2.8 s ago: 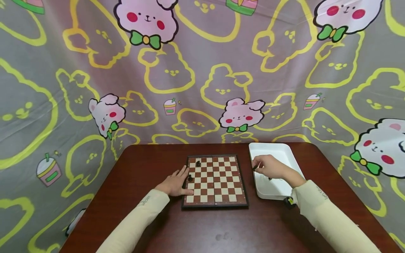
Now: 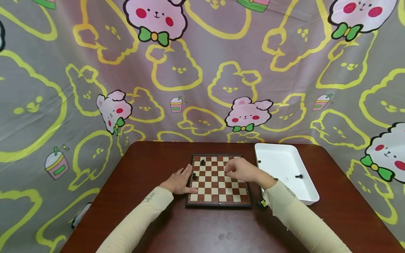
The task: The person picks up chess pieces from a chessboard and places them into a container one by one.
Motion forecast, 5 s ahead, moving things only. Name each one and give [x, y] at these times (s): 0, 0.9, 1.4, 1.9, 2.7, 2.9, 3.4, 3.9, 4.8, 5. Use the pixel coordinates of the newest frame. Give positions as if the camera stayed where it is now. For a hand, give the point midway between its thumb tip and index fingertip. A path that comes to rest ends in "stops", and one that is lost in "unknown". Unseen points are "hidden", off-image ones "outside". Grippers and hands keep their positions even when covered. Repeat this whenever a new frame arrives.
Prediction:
black chess piece: [194, 176] [194, 176] [194, 176] [195, 175] [210, 170] [220, 168] [250, 160] [274, 161] [281, 179] [281, 179]
right hand: [226, 174] [199, 179] [196, 178] [193, 177] [209, 175] [219, 172] [249, 164] [274, 161] [279, 160] [275, 160]

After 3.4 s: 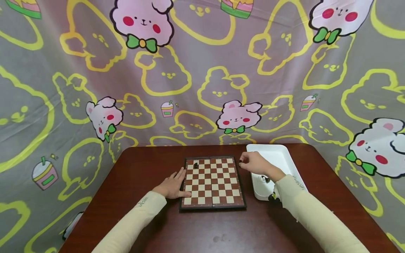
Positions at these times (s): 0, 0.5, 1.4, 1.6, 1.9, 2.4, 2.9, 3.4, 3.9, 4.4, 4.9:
black chess piece: [240, 161] [264, 161] [272, 179] stops
right hand: [240, 165] [264, 161] [269, 160] [265, 161] [257, 160] [237, 160] [212, 164] [198, 163] [194, 164] [195, 166] [200, 170]

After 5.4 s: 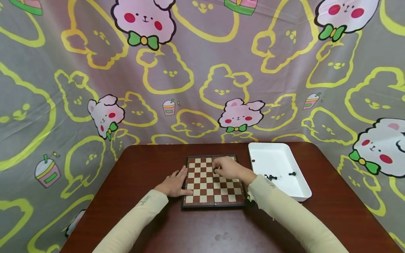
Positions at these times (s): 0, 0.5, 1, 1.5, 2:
black chess knight: [215, 171] [240, 167] [260, 164] [272, 167] [273, 170]
right hand: [213, 170] [238, 167] [259, 164] [271, 166] [277, 165]

